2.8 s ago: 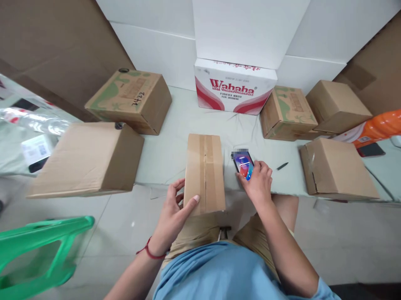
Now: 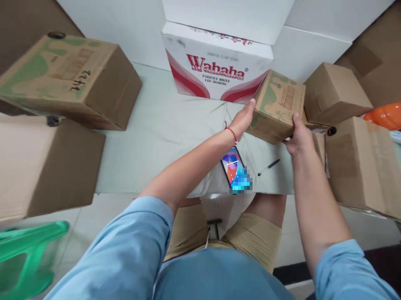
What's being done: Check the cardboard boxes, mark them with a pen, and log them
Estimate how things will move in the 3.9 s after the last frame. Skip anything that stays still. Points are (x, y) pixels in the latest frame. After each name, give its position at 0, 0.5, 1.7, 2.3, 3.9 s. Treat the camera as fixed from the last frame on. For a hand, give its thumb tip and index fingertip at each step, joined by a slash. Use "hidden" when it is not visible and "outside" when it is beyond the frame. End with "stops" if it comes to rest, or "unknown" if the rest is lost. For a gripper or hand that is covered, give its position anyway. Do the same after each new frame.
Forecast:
green-printed coconut cardboard box: (276, 108) (207, 125) (175, 194) (187, 196) (140, 196)
right hand: (297, 114)/(291, 119) (240, 180)/(236, 156) (210, 221)/(206, 205) (217, 238)/(214, 217) (190, 238)/(171, 172)

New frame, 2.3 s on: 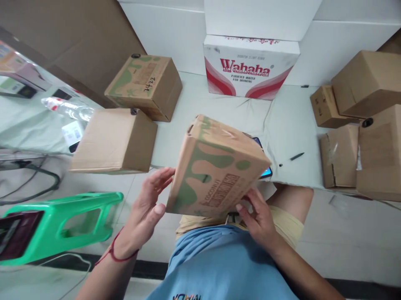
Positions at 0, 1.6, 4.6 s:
green-printed coconut cardboard box: (216, 168) (187, 159) (216, 171)
left hand: (170, 201)/(173, 171) (151, 181)/(169, 178) (192, 215)/(205, 203)
right hand: (238, 207)/(236, 189) (232, 158)/(218, 129) (238, 198)/(238, 187)

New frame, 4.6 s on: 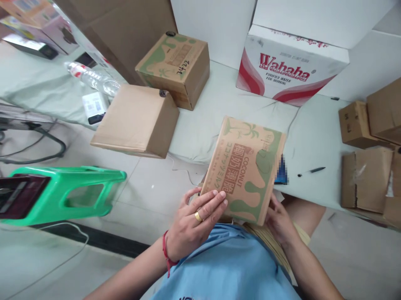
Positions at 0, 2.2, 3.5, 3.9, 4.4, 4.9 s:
green-printed coconut cardboard box: (243, 171) (248, 160) (288, 182) (285, 180) stops
black gel pen: (315, 170) (315, 170) hidden (381, 123) (366, 124) (361, 118)
left hand: (212, 211)/(232, 203) (212, 142)/(209, 137) (261, 193)/(275, 165) stops
right hand: (259, 202)/(256, 190) (243, 235)/(259, 204) (363, 115)/(374, 104) (293, 118)/(297, 134) (288, 120)/(293, 137) (295, 109)/(293, 120)

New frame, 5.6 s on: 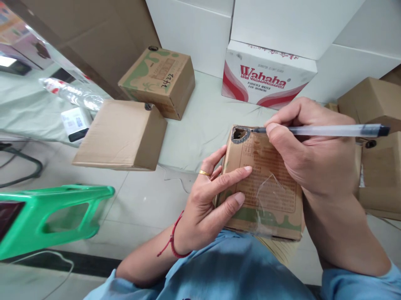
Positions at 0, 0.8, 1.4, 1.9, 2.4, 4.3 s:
green-printed coconut cardboard box: (261, 183) (261, 183) (261, 186) (267, 186) (289, 170) (289, 173)
black gel pen: (320, 131) (292, 138) (290, 143) (372, 115) (295, 174) hidden
left hand: (241, 196)/(255, 172) (241, 197)/(255, 172) (241, 198)/(255, 173) (241, 194)/(252, 169) (237, 175)/(240, 152) (238, 203)/(241, 192)
right hand: (271, 125)/(269, 135) (252, 132)/(244, 131) (250, 139)/(242, 141) (356, 107)/(342, 110) (302, 179)/(299, 165) (297, 198)/(352, 151)

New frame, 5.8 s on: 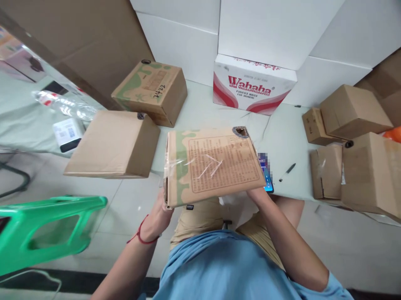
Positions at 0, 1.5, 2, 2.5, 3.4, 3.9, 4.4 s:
green-printed coconut cardboard box: (213, 167) (300, 125) (300, 124) (306, 114) stops
wide plain brown cardboard box: (115, 144) (115, 144) (115, 144) (115, 144) (210, 174) (219, 185) (229, 189)
left hand: (178, 199)/(184, 180) (217, 178)/(218, 177) (162, 177)/(161, 181) (43, 152)/(72, 164) (182, 209)/(183, 189) (218, 224)/(201, 193) (210, 226)/(201, 188)
right hand: (236, 171)/(229, 165) (330, 124)/(323, 125) (292, 143)/(292, 147) (267, 162)/(263, 162) (231, 202)/(227, 187) (235, 208)/(231, 193) (242, 212)/(241, 200)

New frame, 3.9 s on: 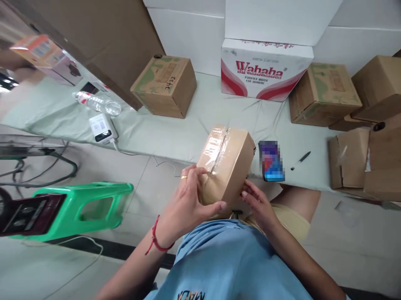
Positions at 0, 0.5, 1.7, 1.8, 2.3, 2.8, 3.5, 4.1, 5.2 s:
black gel pen: (303, 158) (303, 158) (303, 158) (303, 158) (303, 158) (303, 158) (303, 158) (303, 158) (331, 151)
wide plain brown cardboard box: (226, 169) (238, 172) (231, 139) (236, 150) (246, 160) (233, 163) (219, 193) (228, 175) (231, 181)
left hand: (224, 203)/(208, 175) (218, 207)/(208, 170) (190, 168)/(206, 175) (190, 166)/(207, 164) (210, 171)/(217, 160) (208, 181)/(209, 162) (179, 207)/(191, 200) (183, 179)/(206, 180) (220, 189)/(217, 173)
right hand: (241, 192)/(239, 180) (249, 197)/(248, 186) (270, 180)/(266, 157) (265, 173)/(262, 150) (262, 169)/(269, 154) (254, 185)/(256, 167) (264, 202)/(254, 196) (251, 198)/(245, 185) (307, 147)/(315, 148)

